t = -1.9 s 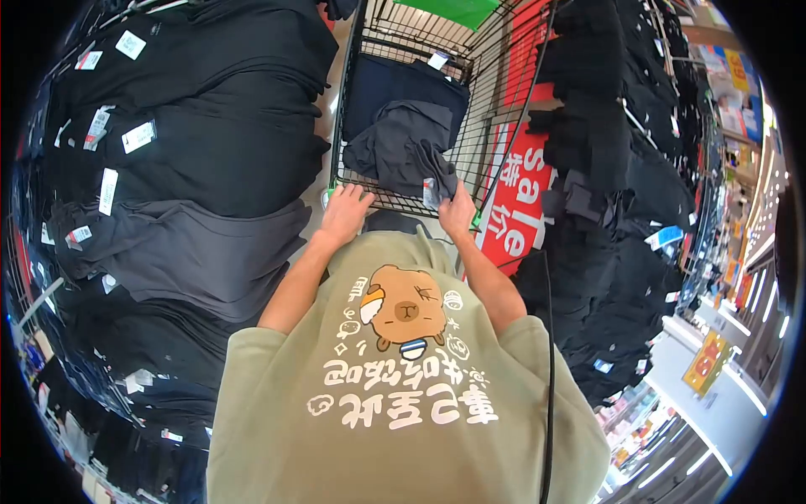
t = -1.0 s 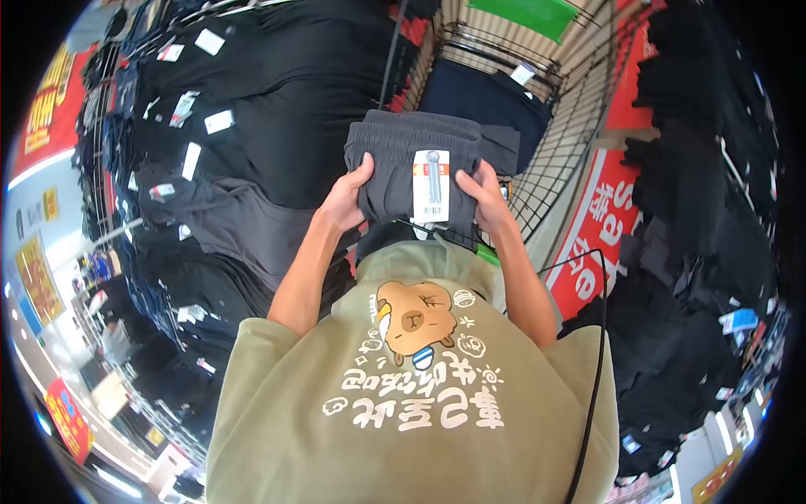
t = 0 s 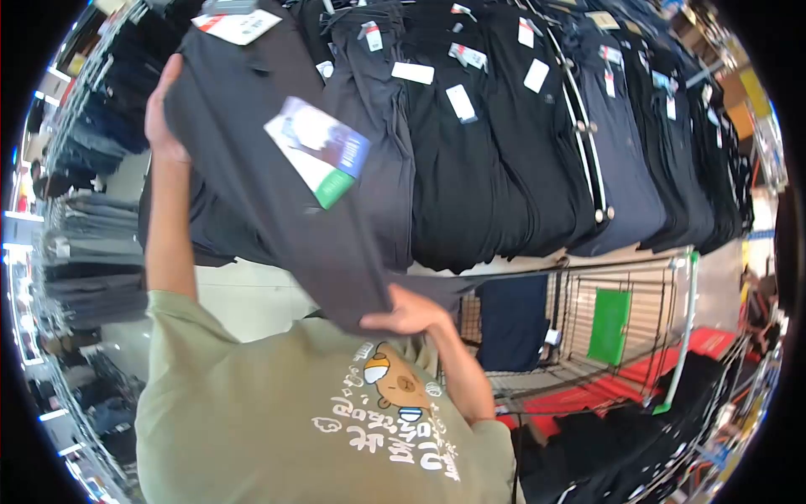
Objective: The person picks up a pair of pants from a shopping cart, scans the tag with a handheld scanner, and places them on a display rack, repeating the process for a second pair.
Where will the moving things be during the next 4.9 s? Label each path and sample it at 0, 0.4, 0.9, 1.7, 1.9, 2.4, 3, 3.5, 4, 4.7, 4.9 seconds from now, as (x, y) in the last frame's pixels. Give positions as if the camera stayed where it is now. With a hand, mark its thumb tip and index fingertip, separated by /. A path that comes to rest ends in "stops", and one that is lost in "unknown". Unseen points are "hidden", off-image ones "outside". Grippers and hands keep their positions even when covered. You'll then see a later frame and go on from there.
gray pants: (283, 176) (242, 151) (347, 102) (367, 128) (362, 131) (361, 131) (356, 123) (358, 145) (361, 168) (375, 171) (375, 171)
wire shopping cart with green trim: (560, 328) (560, 328) (560, 328) (560, 328) (560, 328) (560, 328) (560, 328) (560, 328) (560, 328) (533, 346) (520, 345)
left hand: (171, 67)/(206, 51) (163, 62)/(179, 43) (312, 17)/(321, 16) (354, 41)/(339, 50) (342, 55)/(321, 44) (366, 46)/(377, 41) (382, 35)/(392, 30) unknown
right hand: (363, 322)/(369, 306) (337, 279)/(340, 279) (370, 197)/(375, 196) (373, 251)/(389, 251) (380, 239)/(395, 238) (379, 165)/(392, 170) (341, 211)/(347, 223) unknown

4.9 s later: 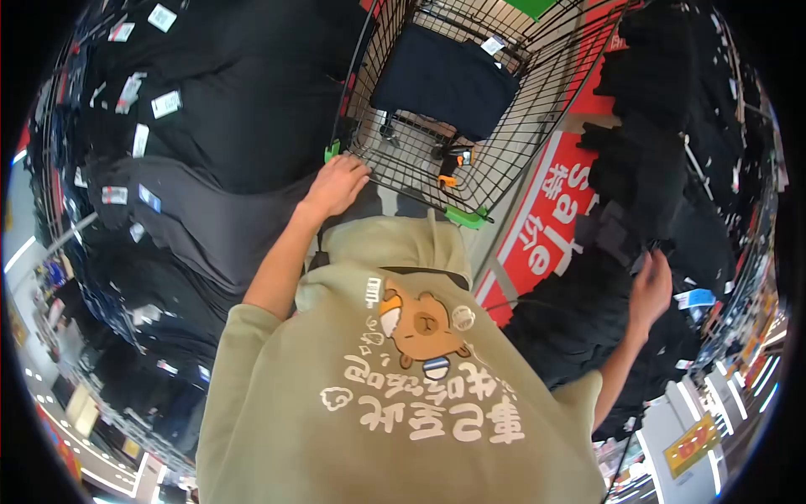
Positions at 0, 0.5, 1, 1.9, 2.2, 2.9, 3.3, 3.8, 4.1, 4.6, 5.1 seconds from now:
navy pants: (445, 82) (445, 82) (445, 82) (443, 86) (441, 87) (437, 89) (444, 100) stops
wire shopping cart with green trim: (460, 94) (453, 60) (479, 70) (467, 65) (466, 65) (460, 69) (454, 92) (420, 155) (416, 182) (398, 228) (362, 277)
left hand: (367, 182)/(370, 171) (355, 184)/(371, 164) (367, 181)/(385, 162) (368, 195)/(385, 174) (369, 193)/(385, 172) (367, 189)/(384, 170) (366, 194)/(374, 176) (352, 266)/(358, 248) (347, 291)/(358, 273) (328, 305)/(339, 290) (316, 346)/(321, 340)
right hand: (650, 256)/(658, 251) (468, 416)/(474, 421) (499, 251)/(503, 257) (480, 89)/(479, 79) (503, 92)/(498, 84) (477, 96)/(477, 83) (451, 200)/(456, 200) (434, 262)/(437, 267) (424, 285)/(427, 286) (398, 307)/(404, 309) (372, 352)/(378, 351)

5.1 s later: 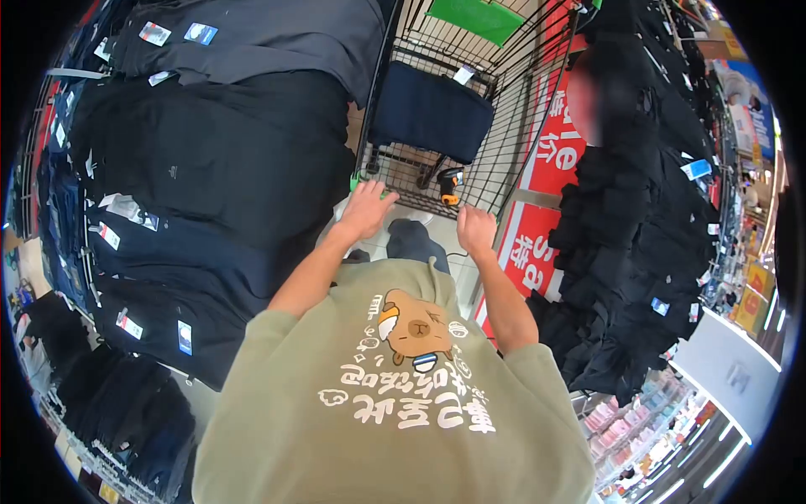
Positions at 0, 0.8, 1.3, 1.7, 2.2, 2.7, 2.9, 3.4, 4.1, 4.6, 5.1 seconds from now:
navy pants: (431, 112) (429, 160) (431, 160) (447, 168) (427, 202) (434, 185) (408, 187) (427, 198) (448, 201) (442, 185) (420, 180)
wire shopping cart with green trim: (447, 107) (436, 171) (438, 170) (454, 159) stops
left hand: (388, 207)/(397, 194) (356, 270)/(371, 253) (372, 271)/(384, 253) (426, 220)/(424, 182) (424, 198)/(432, 182) (433, 182)/(430, 168) (430, 189)/(426, 178) (435, 161)/(430, 166) (440, 212)/(437, 197) (428, 166)/(439, 175) (424, 191)/(418, 180)
right hand: (462, 208)/(466, 214) (465, 164)/(477, 149) (461, 184)/(457, 170) (451, 163)/(451, 160) (476, 192)/(481, 172) (453, 214)/(450, 207) (450, 205)/(429, 194) (469, 213)/(463, 201) (491, 192)/(489, 186) (470, 178)/(476, 164) (462, 190)/(470, 189)

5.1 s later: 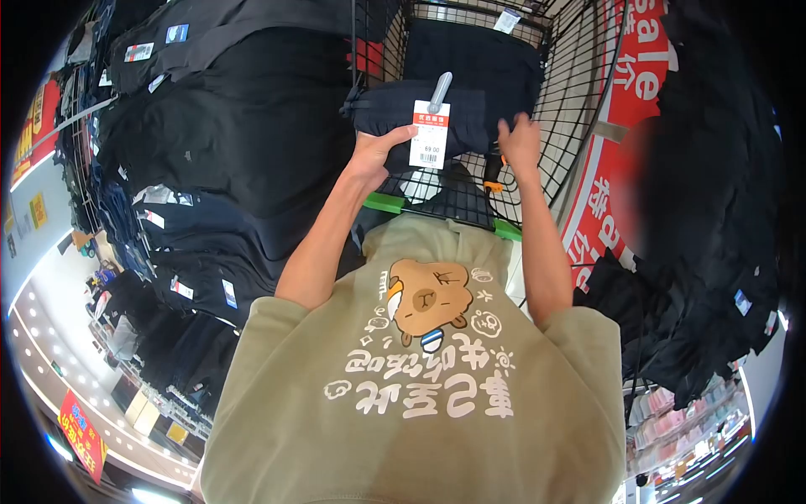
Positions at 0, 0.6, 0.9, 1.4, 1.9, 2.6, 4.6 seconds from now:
navy pants: (422, 116) (374, 119) (384, 99) (380, 109) (360, 139) (227, 170) (178, 298)
black and orange handheld scanner: (494, 170) (504, 109) (465, 166) (497, 142) (475, 153) hidden hidden
left hand: (416, 132)/(415, 116) (379, 122)/(381, 110) (389, 105)/(382, 84) (376, 116)/(372, 95) (361, 162)/(351, 131) (234, 183)/(280, 147) (140, 317)/(133, 304)
right hand: (501, 123)/(513, 120) (484, 129)/(493, 114) (444, 208)/(453, 202) (479, 153)/(496, 139) (441, 134)/(447, 102) (157, 109)/(195, 113) (259, 250)/(263, 240)

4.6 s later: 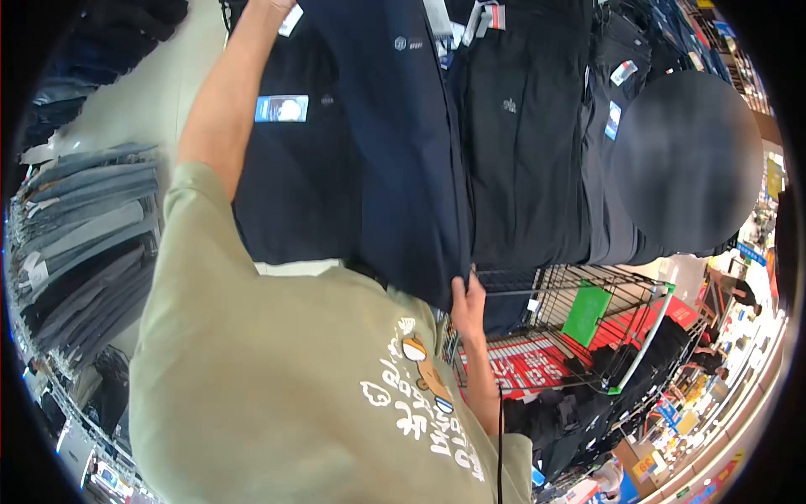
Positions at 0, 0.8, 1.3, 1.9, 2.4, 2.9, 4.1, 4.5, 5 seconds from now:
navy pants: (409, 145) (396, 86) (414, 85) (407, 107) (415, 110) (440, 131) stops
navy pants: (506, 302) (506, 302) (506, 302) (506, 302) (506, 302) (506, 302) (506, 302) (496, 287) (493, 287)
wire shopping cart with green trim: (554, 328) (554, 328) (554, 328) (554, 328) (554, 328) (554, 328) (531, 337) (538, 321) (543, 320)
left hand: outside outside outside (363, 129)/(343, 114) (364, 141)/(349, 127) (432, 198)/(438, 190) (474, 327)/(472, 324) stops
right hand: (455, 276)/(453, 264) (434, 30)/(438, 41) (454, 47)/(460, 47) (429, 138)/(447, 133) (467, 143)/(479, 140) (532, 236)/(536, 225) (526, 325)/(532, 327) (517, 322)/(523, 318) (503, 323)/(500, 316)

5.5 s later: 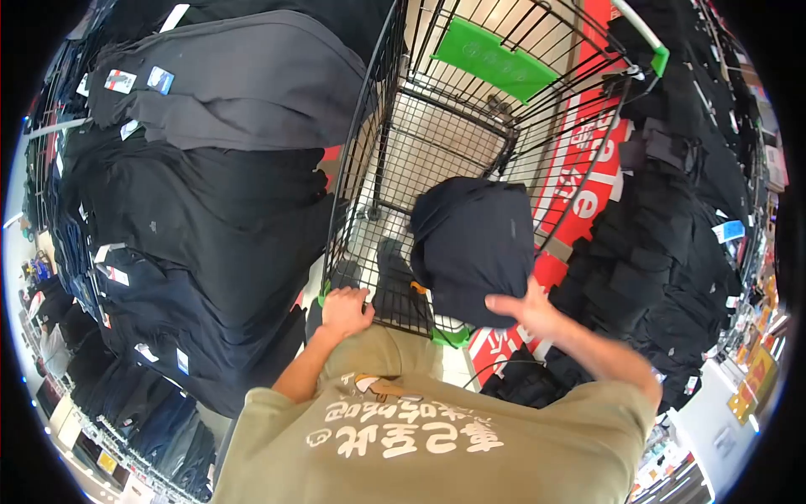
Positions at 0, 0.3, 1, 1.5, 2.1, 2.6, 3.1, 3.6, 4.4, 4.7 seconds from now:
navy pants: (474, 249) (418, 298) (419, 249) (395, 224) (395, 180) (409, 196) (394, 209) (377, 233) (374, 229) (371, 214)
black and orange handheld scanner: (418, 287) (418, 287) (418, 287) (418, 287) (430, 228) (427, 301) (440, 244) (413, 267) stops
wire shopping cart with green trim: (460, 157) (467, 194) stops
left hand: (369, 304)/(365, 298) (383, 326)/(398, 293) (372, 237)/(408, 251) (382, 244)/(388, 228) (393, 194)/(389, 176) (414, 222)/(407, 196) (390, 233)/(383, 207) (368, 269)/(362, 241) (360, 262)/(338, 216) (315, 275)/(340, 204)
right hand: (488, 300)/(493, 268) (419, 354)/(417, 327) (452, 299)/(459, 227) (419, 215)/(424, 204) (410, 237)/(427, 233) (404, 327)/(413, 312) (430, 256)/(447, 240) (415, 251)/(426, 232) (408, 220)/(400, 212) (401, 138)/(370, 131)

